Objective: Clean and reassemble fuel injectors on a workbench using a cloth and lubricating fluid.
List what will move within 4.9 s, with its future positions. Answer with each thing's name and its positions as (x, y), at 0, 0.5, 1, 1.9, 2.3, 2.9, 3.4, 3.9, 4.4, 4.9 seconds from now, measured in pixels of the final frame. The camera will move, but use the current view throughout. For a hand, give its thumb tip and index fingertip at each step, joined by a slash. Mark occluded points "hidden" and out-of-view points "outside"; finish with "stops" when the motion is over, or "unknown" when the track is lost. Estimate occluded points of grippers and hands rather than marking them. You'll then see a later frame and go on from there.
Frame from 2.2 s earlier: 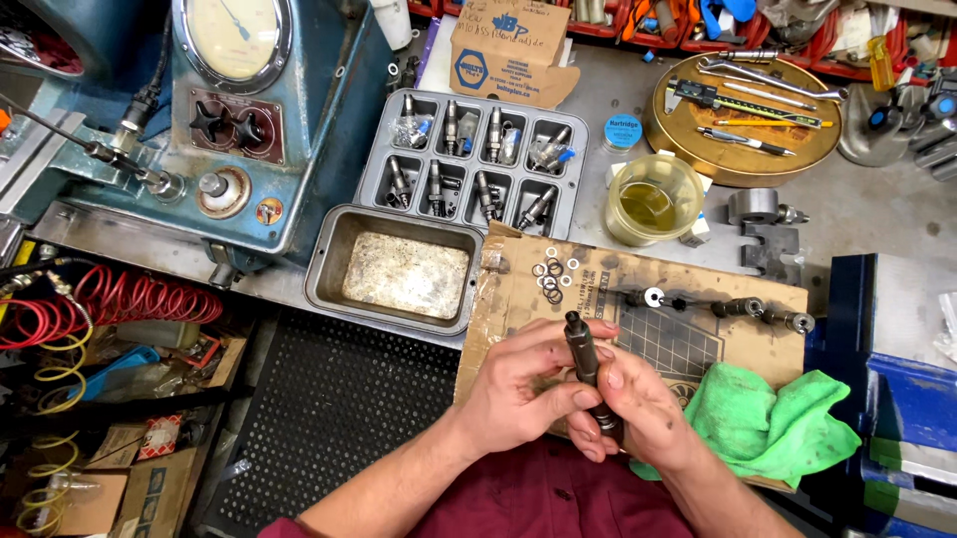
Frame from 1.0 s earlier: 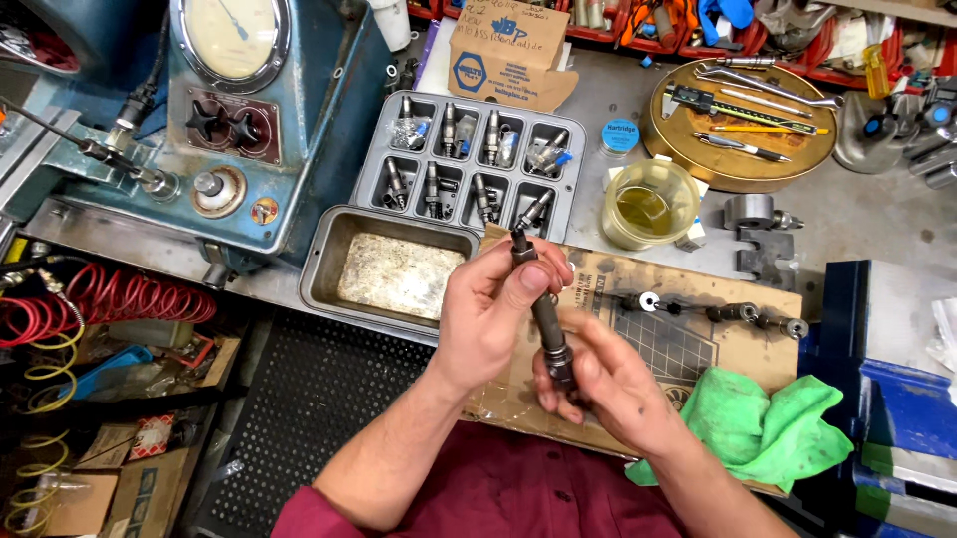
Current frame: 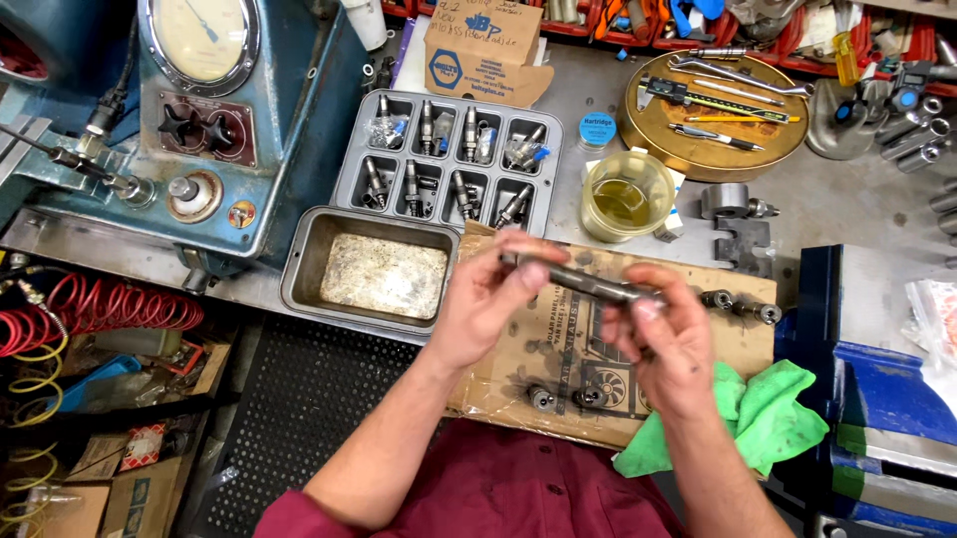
dark steel fuel injector: (583, 282) (618, 334) (598, 294) (663, 292) (670, 241) (639, 264) (496, 223) (556, 261) (674, 296) (711, 282)
green microfiber cloth: (748, 421) (748, 421) (702, 434) (939, 239) (733, 274) (701, 323) (859, 405) (789, 408) stops
left hand: (542, 271)/(564, 261) (584, 355)/(607, 377) (580, 336)/(587, 340) (601, 334)/(610, 341) (628, 328)/(621, 313) (618, 268)/(630, 227) (456, 195)/(464, 187) (537, 239)/(534, 223) (525, 247)/(523, 234) (490, 292)/(495, 283)
right hand: (645, 306)/(629, 274) (640, 313)/(624, 291) (710, 423)/(722, 382) (857, 242)/(803, 214) (624, 286)/(639, 253) (643, 299)/(618, 271) (808, 435)/(835, 396) (798, 410)/(865, 372) (671, 341)/(669, 306) (664, 295)/(675, 277)

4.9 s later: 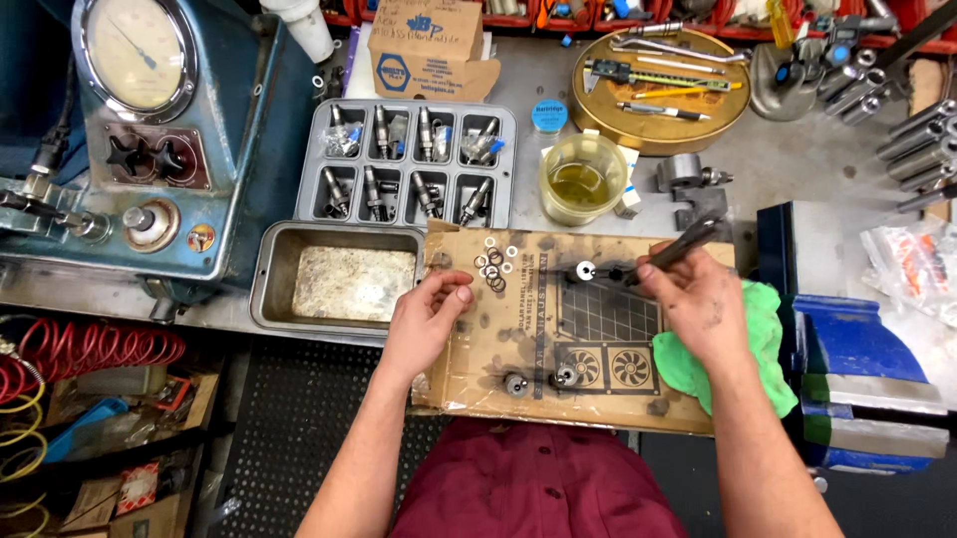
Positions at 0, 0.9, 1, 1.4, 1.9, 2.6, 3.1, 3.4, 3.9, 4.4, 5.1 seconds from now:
dark steel fuel injector: (676, 250) (631, 265) (615, 273) stops
dark steel fuel injector: hidden hidden hidden (686, 263) (726, 278) (633, 278) (588, 285) (585, 286) (755, 341) (681, 335) (667, 303)
green microfiber cloth: (740, 353) (740, 353) (740, 353) (740, 353) (740, 353) (740, 353) (740, 353) (740, 353) (740, 353) (713, 359) (621, 371)
left hand: (464, 287)/(469, 277) (470, 294)/(475, 288) (469, 294)/(474, 289) (484, 297)/(489, 290) (503, 308)/(509, 300) (480, 287)/(483, 276) (477, 278)/(487, 271) (505, 271)/(511, 252) (537, 305)/(543, 299) (628, 362)/(618, 349) (596, 365)/(571, 363)
right hand: (636, 269)/(645, 251) (630, 279)/(632, 249) (662, 270)/(667, 231) (683, 272)/(695, 246) (735, 274)/(756, 251) (624, 299)/(606, 283) (586, 321)/(567, 291) (587, 323)/(569, 289) (720, 369)/(718, 339) (680, 384)/(699, 330) (617, 367)/(658, 347)

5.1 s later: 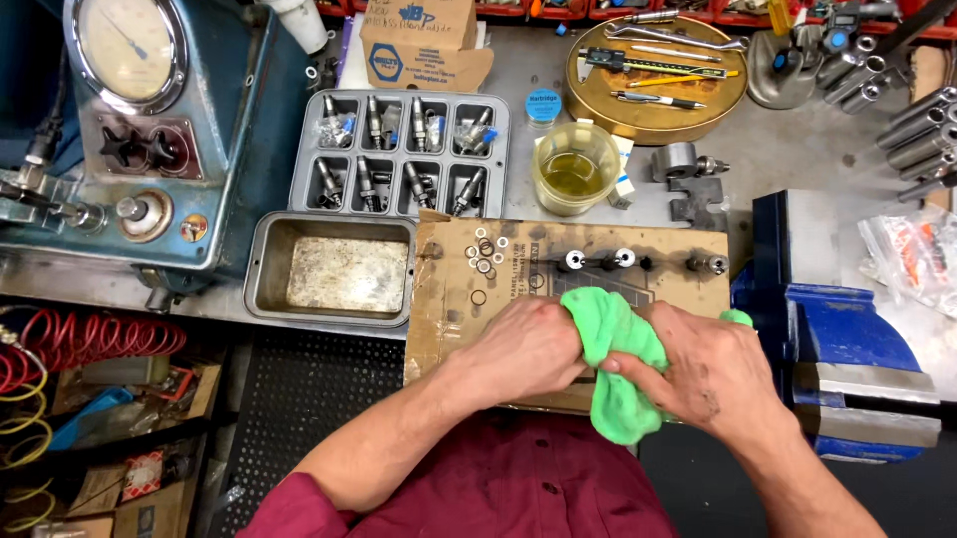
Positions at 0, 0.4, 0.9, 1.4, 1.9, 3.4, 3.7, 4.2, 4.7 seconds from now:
dark steel fuel injector: (669, 293) (661, 274) (676, 291) (679, 297) (662, 347) (563, 300) (485, 276) (489, 275) (479, 271)
green microfiber cloth: (618, 356) (693, 345) (699, 362) (682, 365) (683, 394) (717, 333) stops
left hand: (597, 356)/(571, 354) (615, 342)/(611, 237) (617, 363)/(623, 366) (619, 345)/(577, 375) (600, 344)/(575, 395) (542, 332)/(547, 300) (479, 280)/(490, 265) (485, 274)/(500, 263) (476, 270)/(488, 259)
right hand: (618, 359)/(660, 338) (680, 277)/(677, 334) (679, 312)/(644, 271) (721, 287)/(707, 241) (719, 313)/(692, 305) (596, 290)/(589, 254) (563, 290)/(562, 275) (549, 288)/(558, 276) (552, 251)/(549, 248)

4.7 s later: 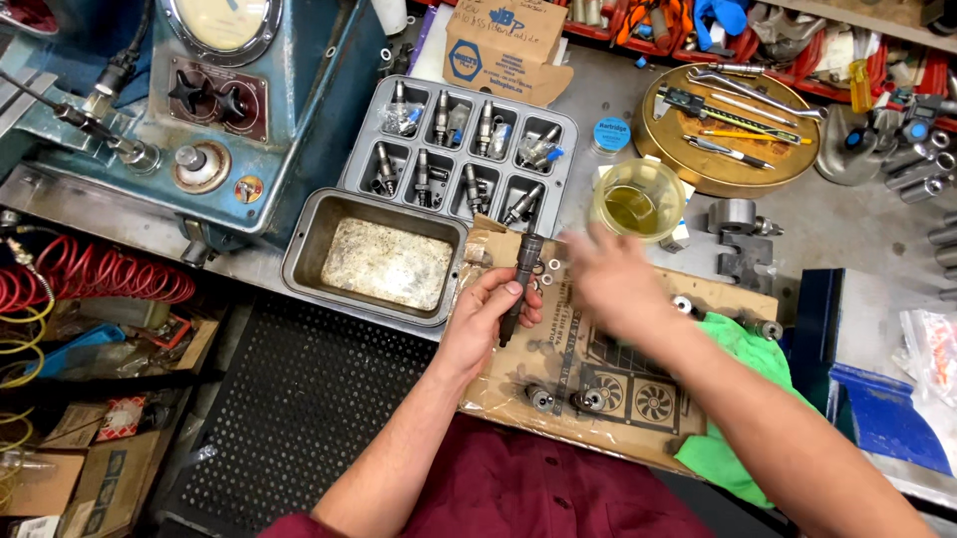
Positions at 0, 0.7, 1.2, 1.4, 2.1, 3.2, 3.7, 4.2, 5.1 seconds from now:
dark steel fuel injector: (519, 287) (507, 284) (528, 268) (560, 277) (566, 347) (543, 399) (552, 326) (558, 330) (569, 338)
green microfiber cloth: (740, 396) (740, 396) (740, 396) (740, 396) (740, 396) (740, 396) (735, 419) (619, 376) (722, 394)
black rubber O-ring: hidden hidden (647, 186) (610, 258) (586, 340) hidden hidden hidden hidden
left hand: (517, 286)/(530, 277) (504, 289)/(514, 281) (533, 262)/(546, 271) (557, 267)/(559, 300) (566, 365)/(565, 346) (532, 364)/(525, 401) (539, 332)/(551, 344) (589, 362)/(607, 340) (573, 353)/(579, 323)
right hand: (593, 281)/(590, 277) (633, 197)/(640, 200) (656, 187)/(656, 196) (618, 257)/(618, 251) (594, 352)/(595, 349) (568, 374)/(540, 379) (660, 373)/(681, 339) (642, 371)/(629, 329) (796, 413)/(791, 385)

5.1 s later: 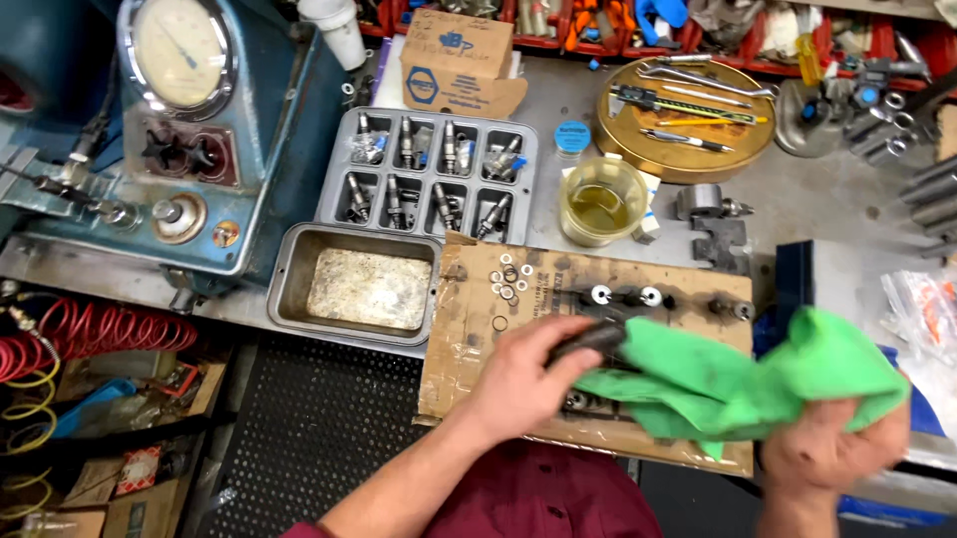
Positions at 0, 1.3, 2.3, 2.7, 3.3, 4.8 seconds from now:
dark steel fuel injector: (586, 342) (439, 294) (516, 291) (581, 305) (583, 311) (558, 326)
green microfiber cloth: (748, 381) (625, 390) stops
left hand: (592, 357)/(593, 326) (442, 332)/(451, 293) (506, 320)/(513, 320) (555, 327)/(575, 316) (551, 326)/(573, 317) (548, 308)/(585, 285)
right hand: (826, 391)/(816, 364) (563, 288)/(573, 271) (616, 218)/(608, 218) (632, 284)/(636, 287) (637, 306)/(637, 288) (587, 305)/(579, 279)

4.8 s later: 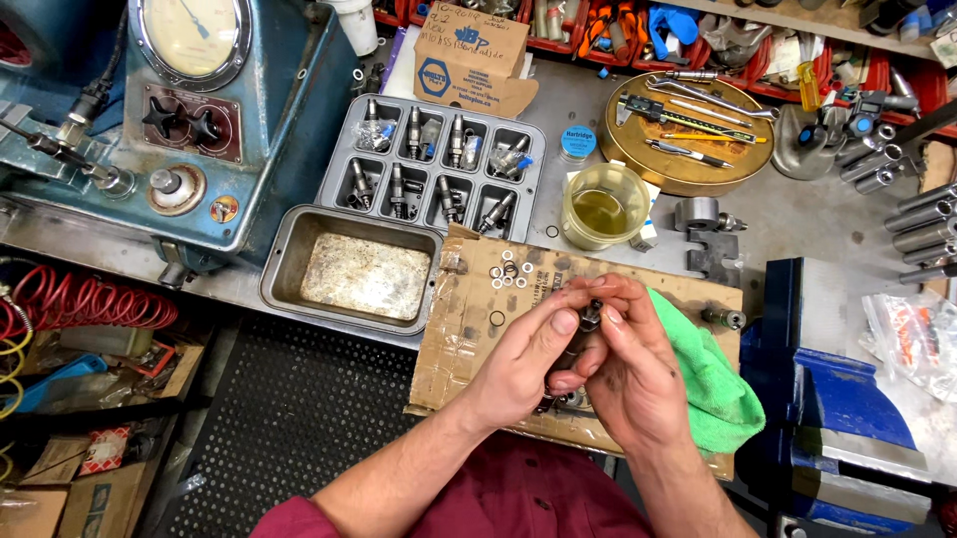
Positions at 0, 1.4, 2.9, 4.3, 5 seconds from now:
dark steel fuel injector: (577, 338) (592, 356) (591, 386) (553, 308) (613, 341)
left hand: (572, 319)/(608, 298) (600, 367)/(610, 342) (580, 408)/(597, 364) (577, 306)/(581, 315) (556, 345)/(568, 318)
right hand: (607, 318)/(599, 291) (603, 366)/(596, 411) (610, 404)/(593, 441) (581, 339)/(565, 333) (638, 355)/(646, 327)

